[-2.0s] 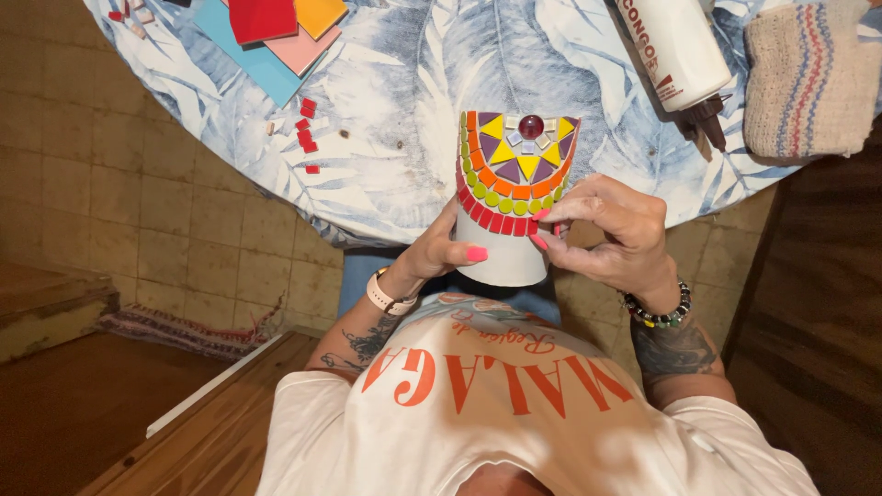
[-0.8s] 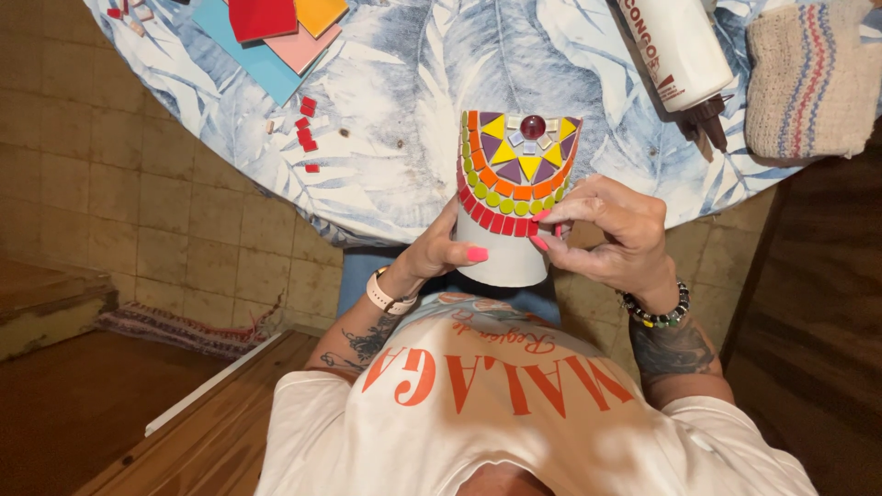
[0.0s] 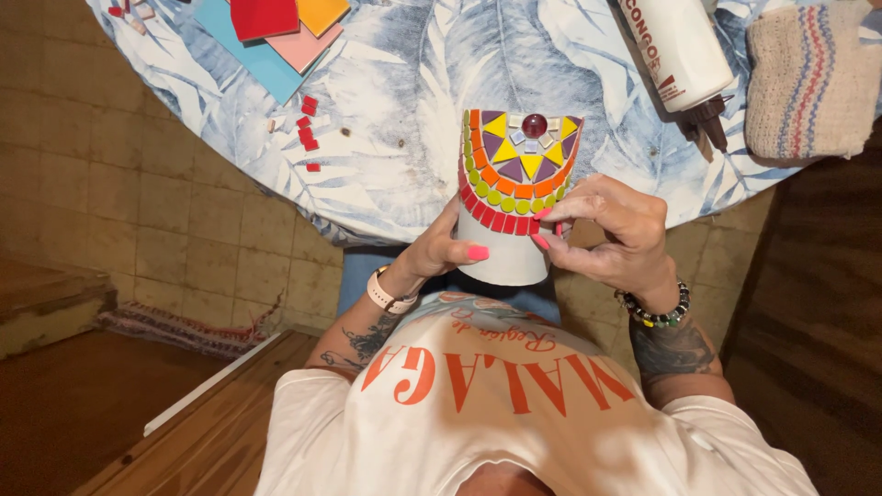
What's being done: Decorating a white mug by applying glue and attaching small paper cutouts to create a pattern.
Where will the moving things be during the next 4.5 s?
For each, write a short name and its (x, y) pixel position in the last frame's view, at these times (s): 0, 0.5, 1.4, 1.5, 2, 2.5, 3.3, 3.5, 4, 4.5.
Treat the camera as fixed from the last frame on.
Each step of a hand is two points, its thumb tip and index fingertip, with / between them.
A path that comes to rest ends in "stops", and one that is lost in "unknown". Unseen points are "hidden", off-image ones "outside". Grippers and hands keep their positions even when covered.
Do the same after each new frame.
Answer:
white mug with mosaic pattern: (514, 194) (514, 194) (518, 203) (518, 206) (479, 192) (474, 190) (471, 187) stops
white glue bottle with brown nozzle: (674, 45) (674, 45) (646, 29) (647, 24) (716, 235) (631, 259) (602, 265) (598, 261) (566, 269) (612, 244)
left hand: (488, 253)/(506, 182) (490, 255)/(507, 183) (458, 243)/(501, 180) (451, 243)/(492, 164) (435, 229)/(492, 200) (434, 230)/(490, 205) (432, 226)/(486, 199) (432, 225)/(486, 200) (431, 221)/(484, 192) (431, 219)/(488, 192)
right hand: (538, 232)/(546, 219) (541, 233)/(551, 211) (632, 86)/(703, 41) (642, 87)/(706, 46) (666, 280)/(774, 151) (590, 272)/(648, 194) (572, 262)/(615, 207) (573, 259)/(612, 200) (540, 268)/(581, 207) (581, 250)/(636, 192)

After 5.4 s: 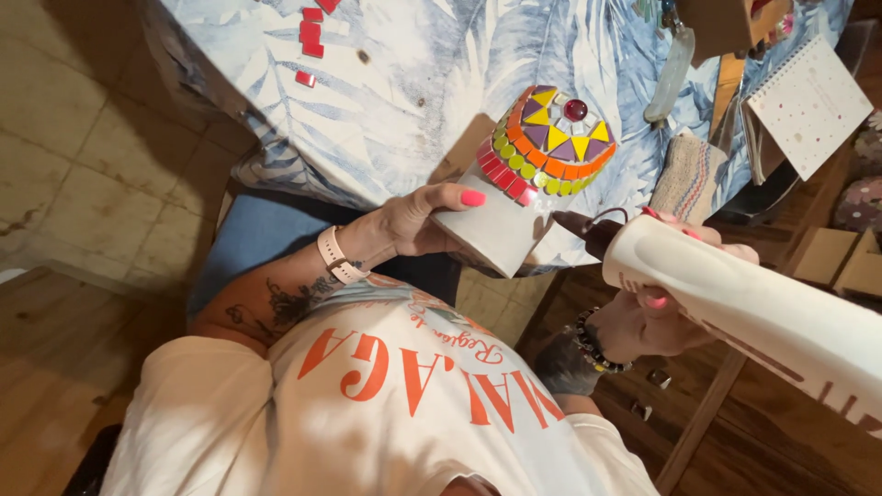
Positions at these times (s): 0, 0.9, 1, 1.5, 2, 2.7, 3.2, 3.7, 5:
white mug with mosaic pattern: (531, 179) (527, 181) (527, 182) (527, 184) (527, 186) (519, 182) (515, 184) (513, 184) (315, 162)
white glue bottle with brown nozzle: (746, 304) (746, 300) (747, 305) (747, 300) (739, 287) (743, 302) (738, 292) (753, 224) (617, 122)
left hand: (474, 198)/(512, 193) (468, 197)/(508, 193) (468, 197)/(507, 193) (470, 200)/(508, 196) (471, 201)/(506, 198) (461, 195)/(504, 192) (453, 196)/(498, 195) (450, 191)/(500, 194) (337, 262)/(381, 239)
right hand: (662, 296)/(717, 261) (660, 290)/(713, 255) (665, 293)/(720, 264) (662, 286)/(743, 260) (669, 273)/(731, 246) (668, 295)/(715, 265) (676, 284)/(724, 257) (741, 259)/(753, 203) (408, 117)/(424, 102)

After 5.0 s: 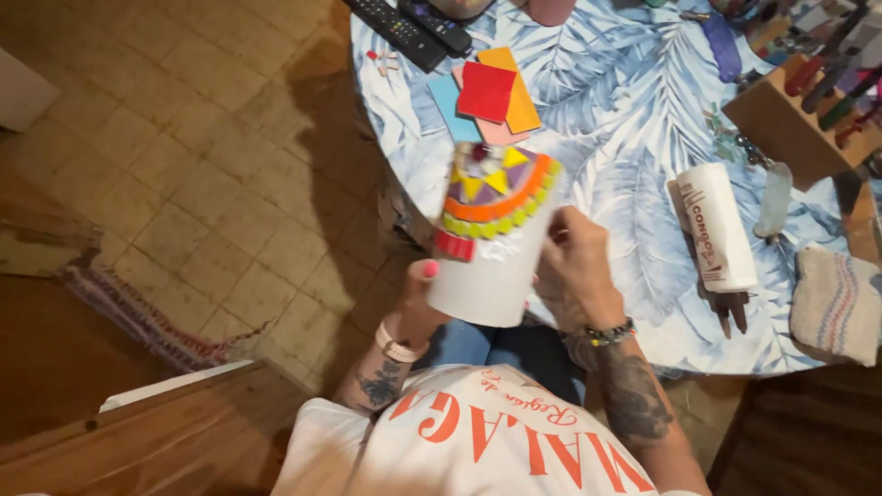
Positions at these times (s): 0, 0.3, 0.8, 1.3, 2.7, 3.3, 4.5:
white mug with mosaic pattern: (492, 234) (599, 263) (626, 270) (617, 252) (614, 259) stops
small red tile piece: hidden hidden (700, 298) (719, 299) (673, 288) (672, 284) (657, 281)
left hand: (497, 291)/(524, 273) (552, 290)/(584, 256) (583, 295)/(604, 239) (575, 279)/(597, 224) (577, 280)/(598, 237) (578, 278)/(595, 234) (578, 275)/(595, 220)
right hand: (538, 238)/(549, 228) (651, 248)/(661, 234) (699, 293)/(710, 296) (705, 301)/(726, 299) (657, 293)/(667, 287) (657, 292)/(666, 283) (650, 286)/(658, 282)

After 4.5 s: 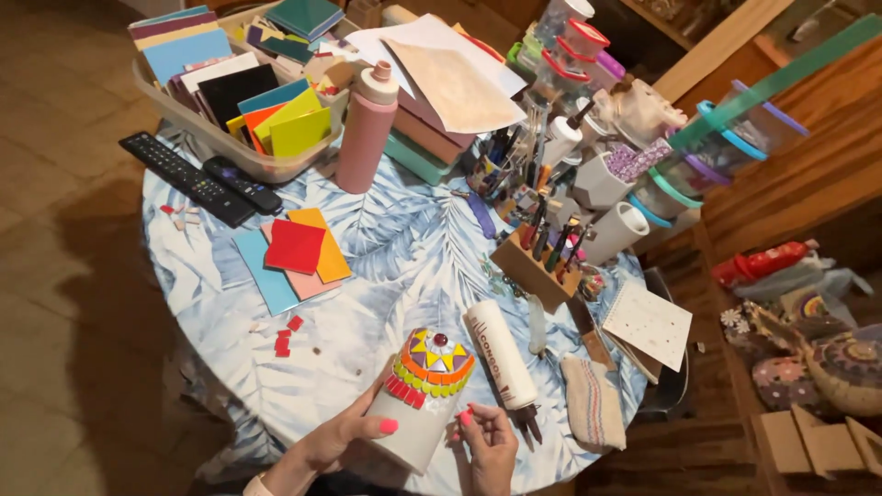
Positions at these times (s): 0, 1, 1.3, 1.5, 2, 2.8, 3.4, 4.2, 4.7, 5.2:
white mug with mosaic pattern: (420, 397) (432, 402) (434, 392) (430, 392) (434, 407) stops
small red tile piece: (467, 411) (476, 416) (503, 414) (492, 417) (456, 426) (451, 434) stops
left hand: (392, 423)/(407, 362) (400, 435)/(416, 385) (405, 425)/(417, 377) (407, 421)/(407, 380) (408, 450)/(415, 384) (415, 463)/(423, 389) stops
right hand: (465, 415)/(472, 410) (472, 421)/(478, 411) (504, 421)/(505, 411) (494, 421)/(502, 410) (453, 433)/(463, 417) (451, 444)/(466, 433) stops

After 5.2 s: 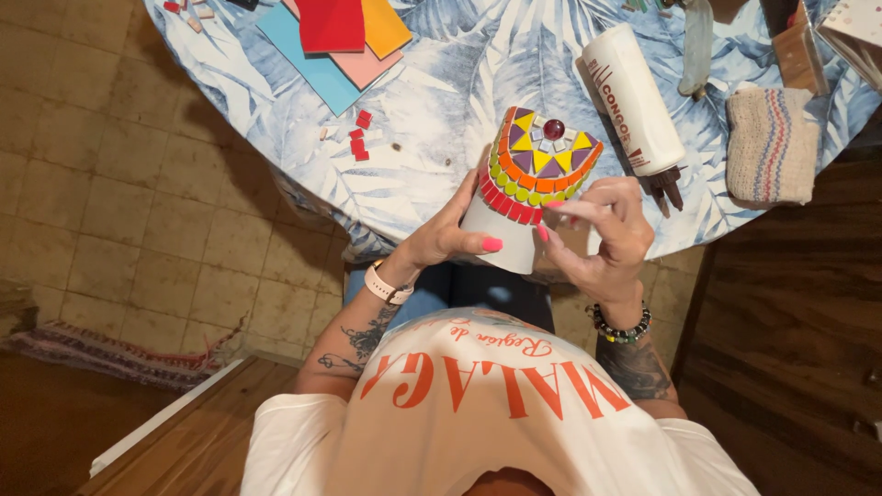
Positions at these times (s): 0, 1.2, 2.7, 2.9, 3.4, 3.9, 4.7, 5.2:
small red tile piece: (364, 118) hidden (557, 224) (553, 219) stops
left hand: (504, 252)/(509, 166) (480, 243)/(496, 184) (494, 245)/(502, 164) (495, 245)/(500, 164) (495, 246)/(498, 162) (494, 246)/(502, 164) stops
right hand: (543, 223)/(560, 208) (353, 134)/(350, 117) (551, 232)/(561, 211) (550, 229)/(567, 199) (551, 230)/(571, 214) (549, 222)/(565, 210) stops

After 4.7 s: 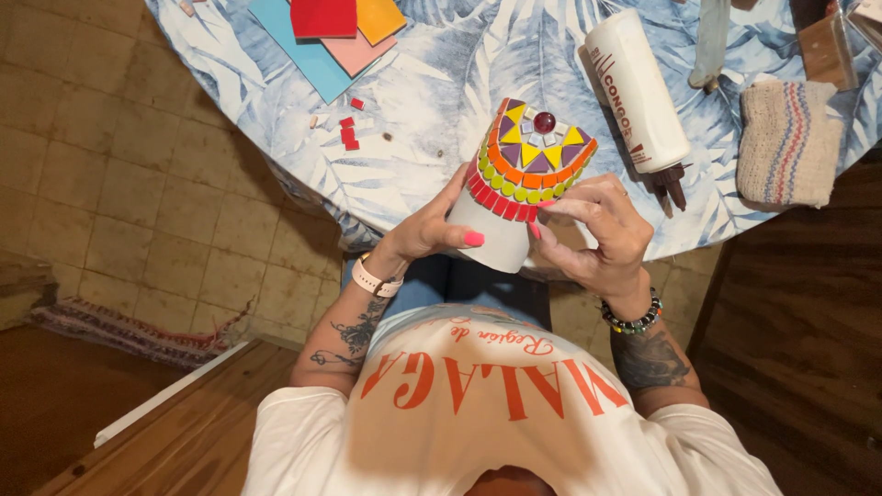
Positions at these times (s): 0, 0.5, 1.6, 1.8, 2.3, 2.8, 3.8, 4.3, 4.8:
white mug with mosaic pattern: (520, 185) (519, 183) (518, 185) (518, 186) (520, 185) (519, 184) (519, 192) (507, 170) (514, 162)
small red tile piece: (532, 214) (531, 214) (522, 216) (522, 216) (531, 215) (531, 214) (538, 208) (526, 199) (537, 187)
small red tile piece: (357, 103) (357, 103) (357, 103) (357, 103) (357, 103) (357, 103) (357, 103) (342, 103) (327, 104)
left hand: (480, 245)/(496, 163) (480, 246)/(496, 164) (479, 250)/(496, 169) (480, 250)/(495, 169) (479, 248)/(495, 168) (480, 247)/(494, 162) (484, 233)/(500, 151) (481, 228)/(495, 172) (480, 221)/(492, 157)
right hand: (532, 220)/(548, 208) (532, 221)/(547, 208) (519, 222)/(534, 207) (521, 222)/(536, 207) (533, 224)/(551, 207) (533, 220)/(548, 205) (450, 139)/(433, 106) (344, 97)/(332, 86) (353, 108)/(342, 101)

